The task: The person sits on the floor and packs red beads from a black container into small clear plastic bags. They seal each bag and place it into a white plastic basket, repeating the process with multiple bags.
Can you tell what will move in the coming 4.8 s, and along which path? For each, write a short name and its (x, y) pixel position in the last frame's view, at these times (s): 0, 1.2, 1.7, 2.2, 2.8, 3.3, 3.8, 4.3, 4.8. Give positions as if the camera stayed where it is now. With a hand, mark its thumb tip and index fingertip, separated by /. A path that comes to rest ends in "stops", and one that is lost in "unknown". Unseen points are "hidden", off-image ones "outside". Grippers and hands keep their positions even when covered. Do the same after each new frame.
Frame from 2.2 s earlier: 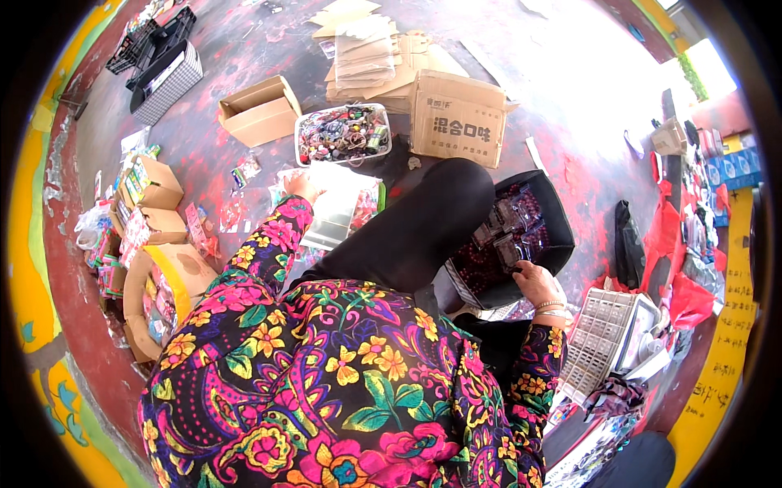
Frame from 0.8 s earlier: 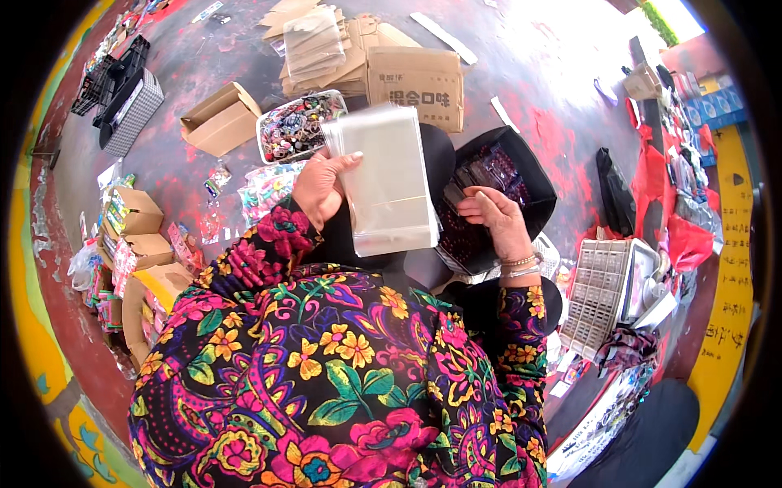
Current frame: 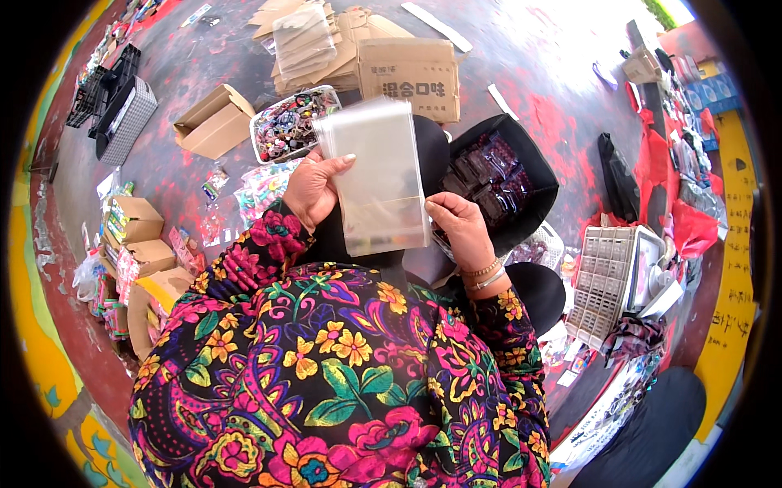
stack of clear plastic bags: (379, 178) (352, 177) (346, 179) (338, 177) (333, 176) (285, 172) (254, 188) (270, 196) (275, 177)
single clear plastic bag: hidden hidden hidden hidden (421, 230) (391, 229) (433, 194) (442, 191) (467, 183)
left hand: (350, 157)/(353, 138) (330, 158)/(336, 145) (329, 159)/(337, 147) (330, 157)/(341, 144) (324, 154)/(340, 142) (273, 151)/(284, 145) (239, 170)/(242, 167) (262, 179)/(255, 172) (280, 141)/(282, 134)
right hand: (430, 204)/(422, 207) (416, 221)/(414, 241) (420, 225)/(413, 235) (420, 224)/(412, 236) (441, 240)/(430, 249) (446, 257)/(437, 268) (482, 242)/(470, 250) (483, 239)/(470, 246) (495, 231)/(485, 223)

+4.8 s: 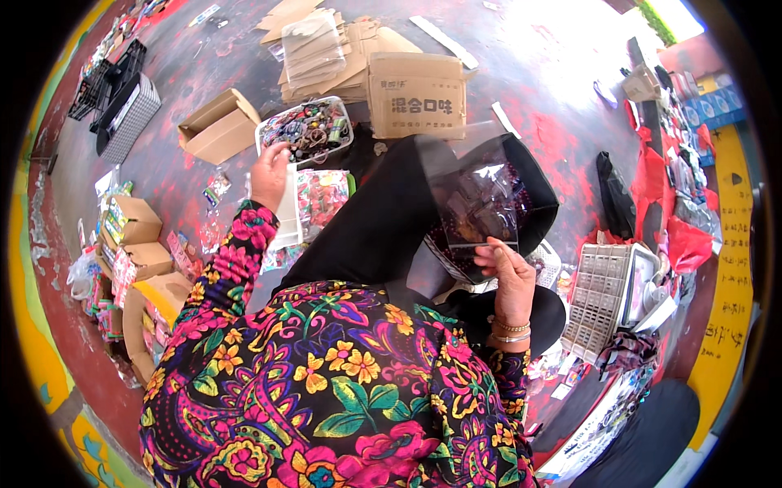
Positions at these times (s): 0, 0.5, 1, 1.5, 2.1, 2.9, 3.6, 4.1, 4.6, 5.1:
single clear plastic bag: (473, 201) (501, 182) (546, 216) (532, 210) (523, 222) (517, 220) (523, 215) (521, 192) (532, 157) (554, 165)
left hand: (286, 153)/(288, 145) (491, 145)/(502, 138) (553, 200)/(568, 201) (545, 188)/(543, 190) (534, 216)/(530, 215) (522, 208)/(530, 211) (525, 190)/(537, 189) (526, 163)/(526, 154) (529, 133)/(529, 129) (542, 139)/(543, 142)
right hand: (500, 249)/(489, 241) (498, 253)/(508, 235) (595, 211)/(604, 203) (580, 223)/(576, 219) (547, 234)/(542, 231) (538, 227)/(537, 221) (546, 216)/(547, 210) (578, 204)/(590, 195) (446, 240)/(446, 235) (427, 254)/(428, 242)

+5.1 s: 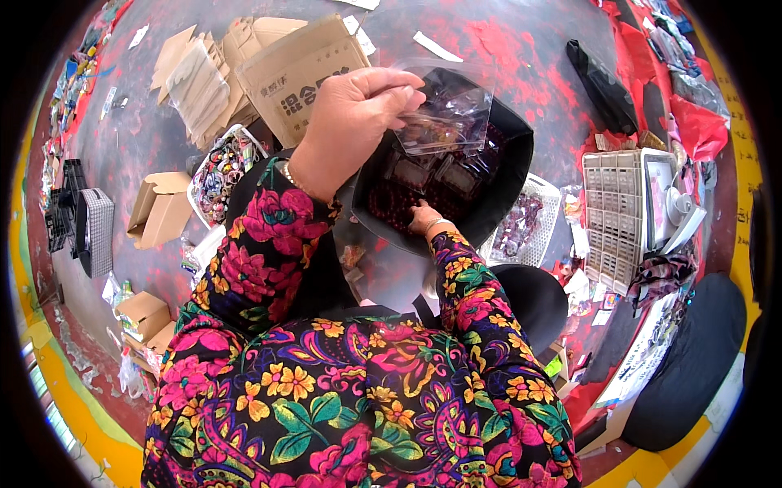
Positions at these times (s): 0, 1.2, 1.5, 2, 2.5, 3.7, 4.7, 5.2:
single clear plastic bag: (444, 107) (453, 154) (454, 164) (446, 183) (457, 179) (466, 165) (467, 153) (462, 185)
red bead bracelet: hidden (525, 176) (533, 161) (488, 164) (478, 167) (463, 180) (456, 180) (463, 186)
left hand: (408, 87)/(420, 86) (442, 128)/(447, 122) (453, 142)/(459, 138) (454, 156)/(459, 149) (468, 156)/(473, 153) (457, 130)/(465, 126) (463, 117)/(488, 119) (479, 156)/(498, 149)
right hand: (412, 224)/(411, 211) (574, 181)/(557, 154) (577, 172)/(562, 145) (514, 169)/(507, 149) (492, 178)/(498, 168) (537, 151)/(509, 146) (559, 152)/(559, 147) (487, 164)/(489, 148)

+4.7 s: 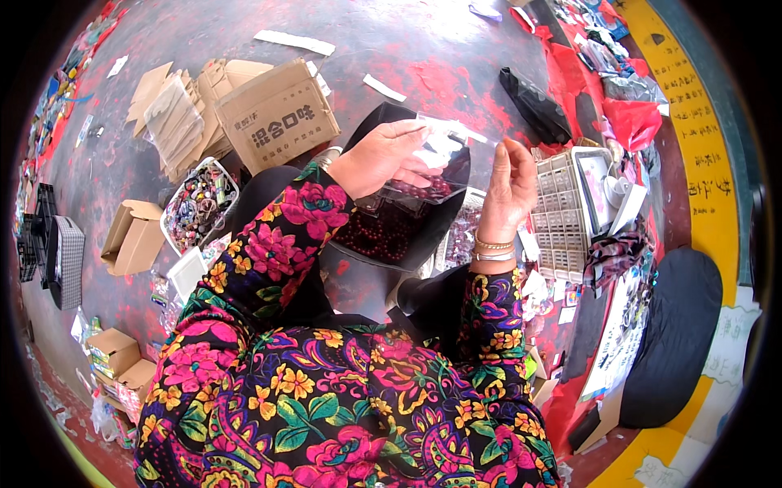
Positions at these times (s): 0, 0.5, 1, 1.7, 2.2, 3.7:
single clear plastic bag: (430, 161) (428, 187) (425, 192) (431, 164) (434, 171) hidden
left hand: (427, 131)/(443, 134) (440, 163)/(453, 158) (430, 173)/(447, 160) (424, 149)/(437, 148) (421, 143)/(435, 147) unknown
right hand: (502, 150)/(501, 147) (447, 167)/(448, 151) (443, 169)/(446, 164) (551, 160)/(550, 159) (577, 244)/(576, 240) (580, 251)/(567, 243)

